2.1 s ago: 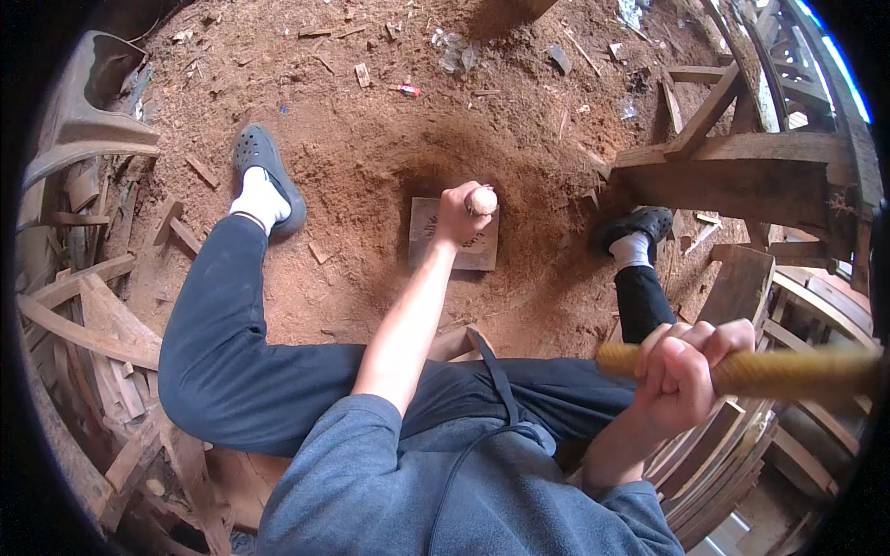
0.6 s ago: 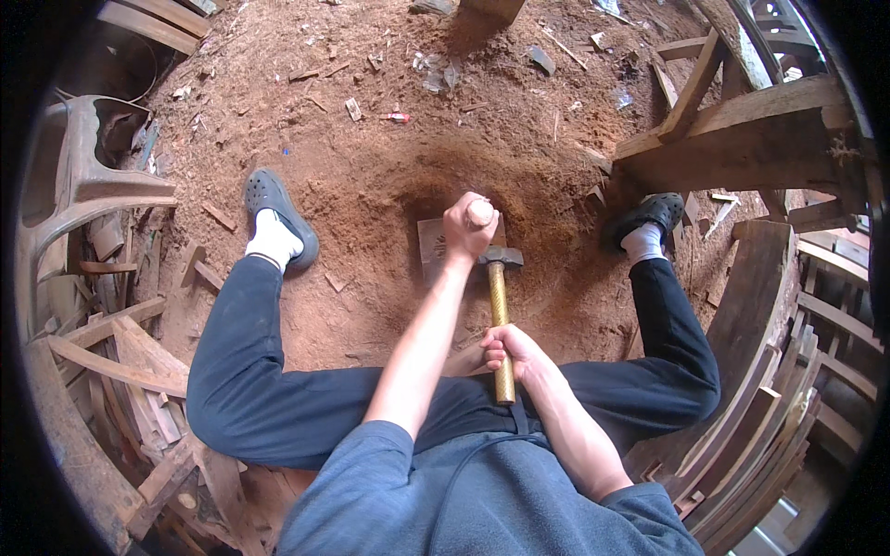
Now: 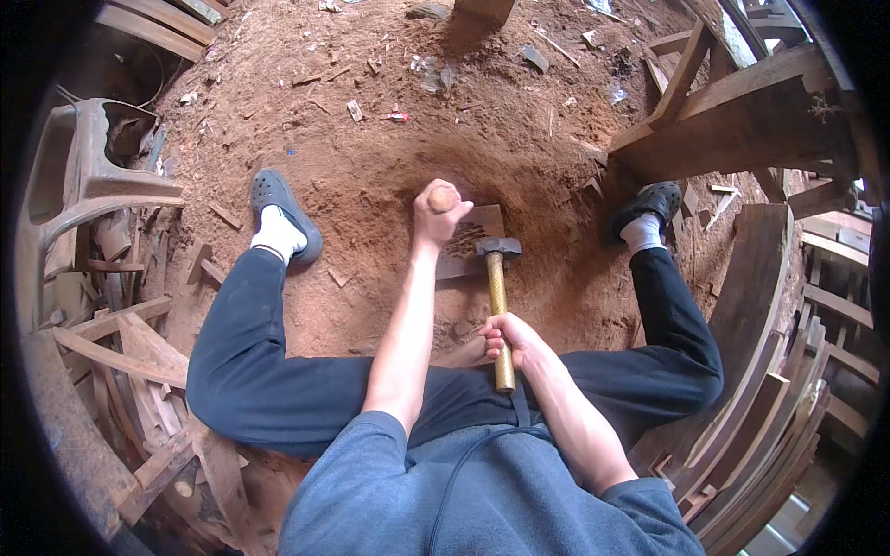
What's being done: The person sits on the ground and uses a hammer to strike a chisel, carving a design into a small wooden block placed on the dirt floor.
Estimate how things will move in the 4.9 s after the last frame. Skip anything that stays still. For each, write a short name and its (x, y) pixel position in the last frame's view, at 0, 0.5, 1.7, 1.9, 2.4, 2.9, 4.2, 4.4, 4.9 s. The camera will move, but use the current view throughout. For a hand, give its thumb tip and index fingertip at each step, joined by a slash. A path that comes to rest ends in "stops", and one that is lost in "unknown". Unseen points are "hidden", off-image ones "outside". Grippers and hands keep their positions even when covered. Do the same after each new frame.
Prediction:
hammer with yellow handle: (498, 296) (497, 295) (500, 294) (506, 293) (536, 264) (503, 253) (515, 251) (605, 208) (596, 203)
wooden-handled chisel: (442, 203) (413, 190) (461, 220) (483, 232) (472, 217) (464, 213) (476, 220) stops
small carved wooden block: (466, 240) (441, 242) stops
left hand: (471, 206)/(459, 198) (446, 185)/(431, 184) (487, 223)/(475, 215) (501, 237)/(493, 226) (493, 221)/(483, 208) (500, 217)/(484, 206) (492, 213)/(487, 205) (492, 214)/(488, 205) (490, 214)/(479, 214)
right hand: (483, 329)/(493, 325) (481, 327)/(493, 323) (483, 325)/(496, 321) (491, 323)/(503, 320) (532, 334)/(537, 310) (507, 318)/(517, 308) (531, 293)/(534, 286) (582, 296)/(584, 289) (579, 292)/(581, 280)

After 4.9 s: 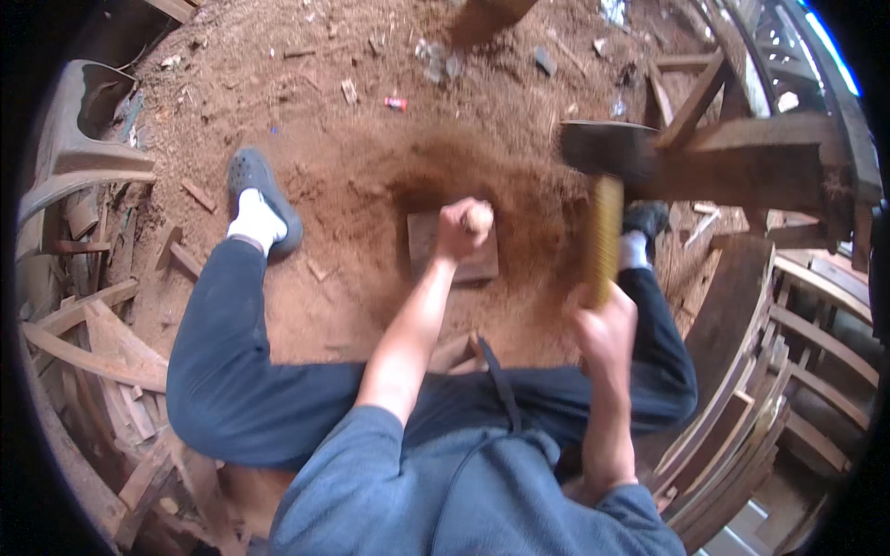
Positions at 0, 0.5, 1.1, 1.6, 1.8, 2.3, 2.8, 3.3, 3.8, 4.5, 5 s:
hammer with yellow handle: (605, 229) (530, 250) (500, 304) (492, 306) (491, 305) (486, 308) (484, 307) (488, 307) (483, 306) stops
wooden-handled chisel: (476, 220) (475, 219) (478, 217) (480, 220) (482, 215) (481, 221) (473, 212) (492, 220) (479, 219) (496, 219) (476, 208)
small carved wooden block: (434, 245) (434, 245) (434, 245) (434, 245) (434, 245) (434, 245) (450, 254) (448, 248) (441, 235) (458, 231) (447, 218)
left hand: (487, 220)/(476, 220) (489, 219)/(488, 208) (514, 225)/(487, 202) (499, 216)/(491, 210) (499, 213)/(492, 209) (497, 217)/(490, 213) (488, 225)/(479, 213) (500, 211)/(496, 208) (499, 222)/(486, 214) (499, 208)/(492, 209) (489, 208)/(483, 202)
right hand: (578, 314)/(580, 304) (525, 316)/(528, 311) (486, 343)/(496, 334) (476, 346)/(487, 339) (474, 344)/(485, 340) (469, 348)/(481, 342) (465, 351)/(477, 346) stops

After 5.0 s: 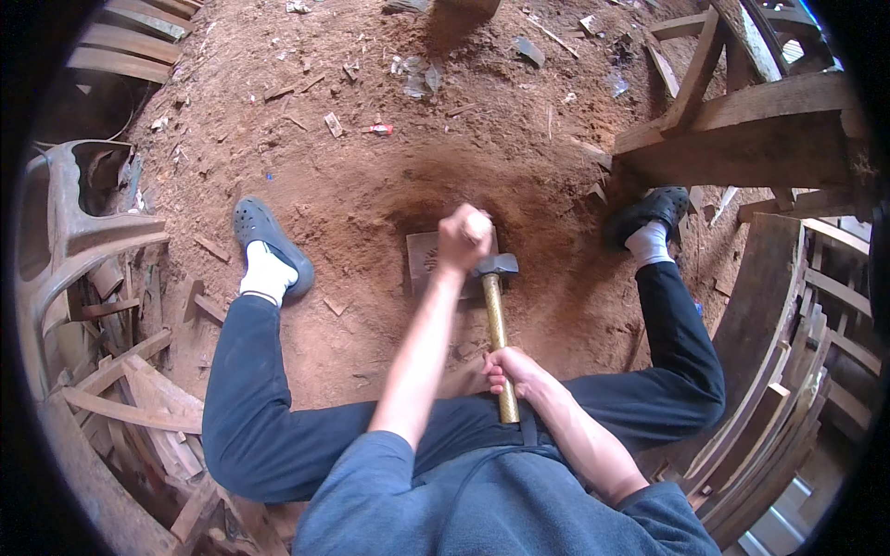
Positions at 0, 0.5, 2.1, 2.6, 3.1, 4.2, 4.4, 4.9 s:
hammer with yellow handle: (496, 321) (499, 317) (497, 323) (498, 317) (497, 316) (677, 337) (770, 370) (761, 377)
wooden-handled chisel: (476, 228) (486, 231) (453, 245) (484, 244) (484, 256) (436, 272) (468, 272) (460, 282)
small carved wooden block: (430, 261) (444, 275) (453, 350) stops
left hand: (490, 226)/(482, 221) (495, 219)/(485, 219) (479, 236)/(464, 231) (500, 241)/(485, 231) (502, 249)/(487, 235) (476, 277)/(486, 254) (477, 272)/(481, 249) (396, 194)/(386, 180)
right hand: (484, 368)/(490, 363) (486, 362)/(496, 358) (483, 365)/(495, 360) (484, 358)/(499, 354) (484, 356)/(498, 353) (638, 390)/(648, 387) (741, 391)/(733, 399) (740, 403)/(748, 407)

